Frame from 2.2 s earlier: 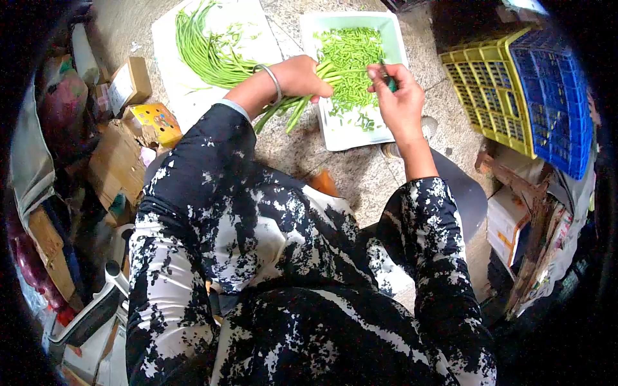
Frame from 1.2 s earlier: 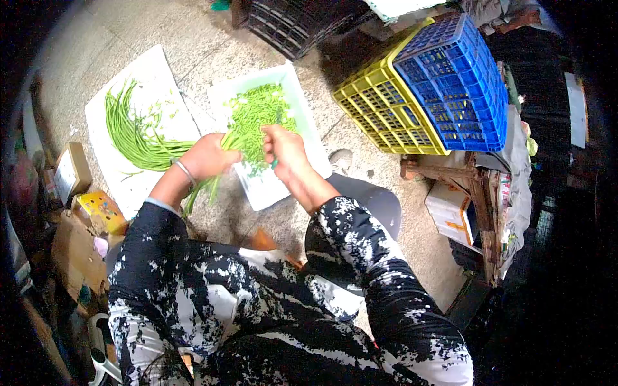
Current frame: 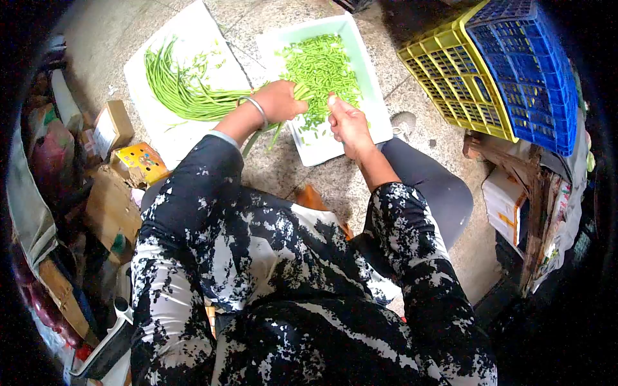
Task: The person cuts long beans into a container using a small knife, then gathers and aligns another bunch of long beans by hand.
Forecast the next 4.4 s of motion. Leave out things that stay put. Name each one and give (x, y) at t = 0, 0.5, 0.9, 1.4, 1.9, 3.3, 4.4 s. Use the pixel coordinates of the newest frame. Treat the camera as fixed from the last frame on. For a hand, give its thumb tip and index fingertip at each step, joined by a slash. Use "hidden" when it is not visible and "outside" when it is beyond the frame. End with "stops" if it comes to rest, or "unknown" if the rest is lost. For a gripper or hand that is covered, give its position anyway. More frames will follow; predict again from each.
small knife with green handle: (339, 95) (337, 98) (344, 92) (334, 121) (329, 120) (330, 135) (339, 89)
handful of long green beans: (284, 108) (304, 125) (297, 122) (294, 101) (299, 101) (294, 111) (296, 121)
left hand: (308, 107)/(297, 107) (319, 128)/(310, 125) (325, 122)/(311, 130) (316, 101)/(311, 102) (317, 105)/(304, 99) (316, 115)/(302, 115) (316, 124)/(304, 126)
right hand: (331, 96)/(324, 101) (318, 93)/(323, 106) (329, 84)/(326, 98) (337, 94)/(328, 104) (326, 95)/(323, 109) (324, 111)/(321, 117) (322, 87)/(320, 99)

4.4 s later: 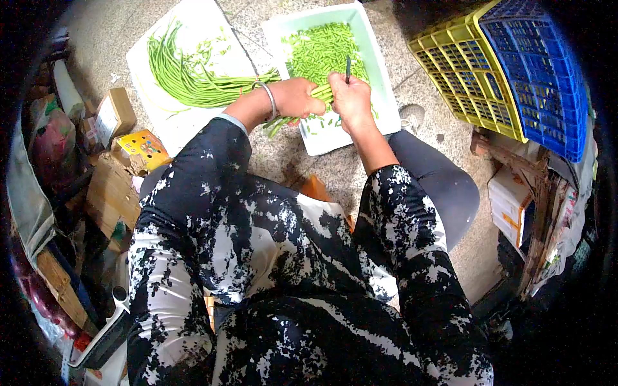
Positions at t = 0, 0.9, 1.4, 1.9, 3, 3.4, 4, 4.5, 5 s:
small knife with green handle: (348, 77) (334, 113) (334, 126) (337, 127) (346, 103) (330, 107) (332, 122) (332, 132) (342, 116)
handful of long green beans: (301, 108) (303, 91) (305, 96) (305, 100) (307, 87) (302, 86) (306, 94) (305, 98) (305, 84)
left hand: (322, 112)/(310, 114) (320, 100)/(303, 95) (318, 104)/(304, 96) (316, 112)/(299, 107) (314, 99)/(306, 93) (311, 94)/(298, 87) (315, 103)/(303, 92) (314, 109)/(302, 103) (313, 96)/(297, 85)
right hand: (330, 74)/(327, 86) (325, 86)/(326, 101) (326, 95)/(327, 107) (334, 85)/(324, 102) (345, 76)/(332, 88) (325, 83)/(320, 93) (325, 92)/(325, 100) (324, 101)/(325, 108) (339, 87)/(336, 103)

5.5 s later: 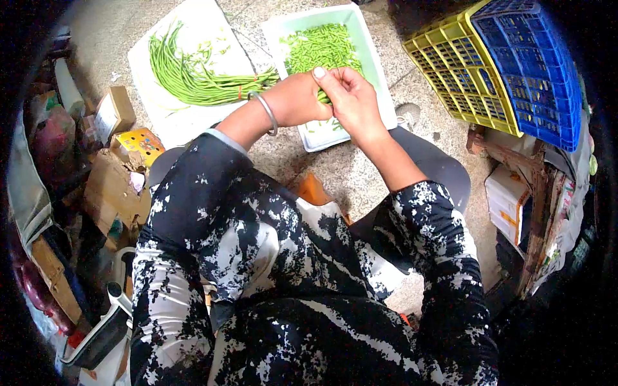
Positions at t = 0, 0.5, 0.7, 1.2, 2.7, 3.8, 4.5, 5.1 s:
small knife with green handle: (351, 91) (364, 67) (363, 67) (367, 62) (358, 91) (357, 115) (368, 123) (357, 102)
handful of long green beans: (321, 96) (316, 101) (315, 103) (319, 101) (316, 74) (318, 84) (325, 91) (331, 92)
left hand: (337, 112)/(335, 89) (333, 112)/(330, 109) (343, 108)/(333, 115) (340, 69)/(353, 100) (336, 70)/(331, 79) (339, 90)/(319, 90) (341, 86)/(334, 98) (340, 100)/(324, 93)
right hand: (317, 71)/(321, 83) (341, 65)/(341, 74) (340, 64)/(341, 72) (343, 60)/(348, 71) (358, 67)/(345, 79) (343, 81)/(344, 95) (353, 88)/(358, 102) (352, 82)/(353, 96)

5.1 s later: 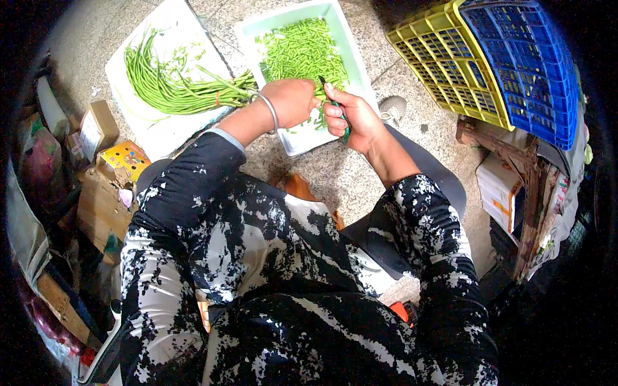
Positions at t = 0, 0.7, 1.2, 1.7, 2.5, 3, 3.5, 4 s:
small knife with green handle: (335, 106) (338, 126) (349, 80) (340, 72) (326, 86) (341, 83) (348, 101) (318, 74)
handful of long green beans: (309, 96) (274, 99) (278, 102) (273, 97) (269, 104) (267, 103) (268, 103) (275, 105)
left hand: (318, 103)/(302, 96) (306, 81)/(305, 95) (310, 76)/(308, 91) (295, 61)/(300, 71) (296, 68)/(306, 82) (292, 64)/(298, 82) (292, 63)/(299, 78) (298, 65)/(309, 78)
right hand: (329, 85)/(331, 99) (319, 98)/(330, 113) (330, 71)/(325, 75) (313, 70)/(317, 74) (301, 85)/(305, 93) (324, 70)/(326, 74) (332, 71)/(333, 74) (286, 84)/(300, 84)

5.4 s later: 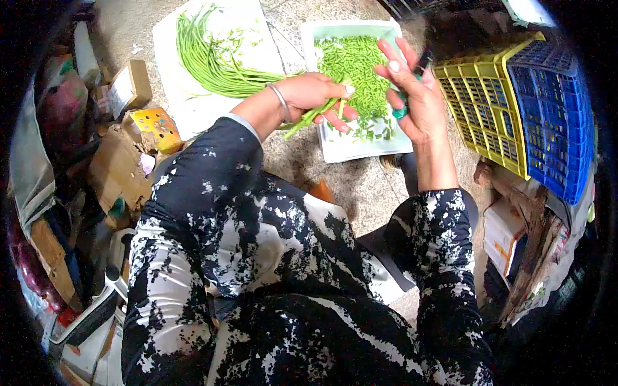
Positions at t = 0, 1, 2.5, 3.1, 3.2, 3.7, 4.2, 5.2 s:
small knife with green handle: (411, 83) (394, 96) (402, 113) (404, 118) (404, 114) (377, 119) (372, 128) (381, 120)
handful of long green beans: (317, 108) (340, 113) (357, 88) (352, 85) (351, 82) (351, 94) (348, 94) (354, 106)
left hand: (352, 89)/(351, 102) (367, 112)/(366, 117) (371, 99)/(361, 100) (367, 96)/(358, 90) (364, 86)/(357, 88) (365, 99)/(354, 92) (363, 98)/(352, 99) (364, 111)/(355, 108)
right hand: (399, 59)/(395, 49) (370, 88)/(371, 92) (393, 84)/(389, 92) (407, 85)/(405, 89) (415, 86)/(388, 94) (381, 89)/(371, 100) (367, 97)/(363, 107) (368, 94)/(361, 109)

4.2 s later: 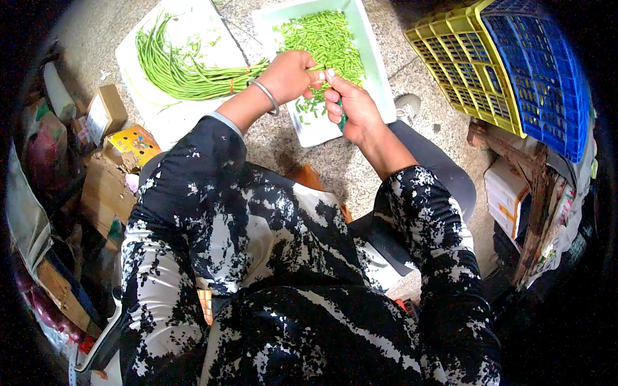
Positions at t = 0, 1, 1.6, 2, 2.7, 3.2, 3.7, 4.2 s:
small knife with green handle: (339, 104) (348, 94) (361, 86) (363, 74) (369, 80) (337, 96) (340, 104) (347, 115)
handful of long green beans: (309, 73) (317, 85) (311, 82) (307, 85) (306, 74) (310, 74) (310, 77) (303, 82)
left hand: (325, 74)/(314, 78) (328, 88)/(318, 87) (320, 57)/(317, 83) (319, 63)/(324, 93) (318, 64)/(319, 82) (321, 70)/(307, 77) (321, 76)/(312, 85) (321, 72)/(317, 87)
right hand: (328, 73)/(325, 84) (328, 70)/(326, 87) (338, 64)/(341, 75) (334, 62)/(340, 73) (346, 59)/(344, 69) (335, 61)/(323, 77) (330, 69)/(323, 84) (333, 77)/(329, 88)

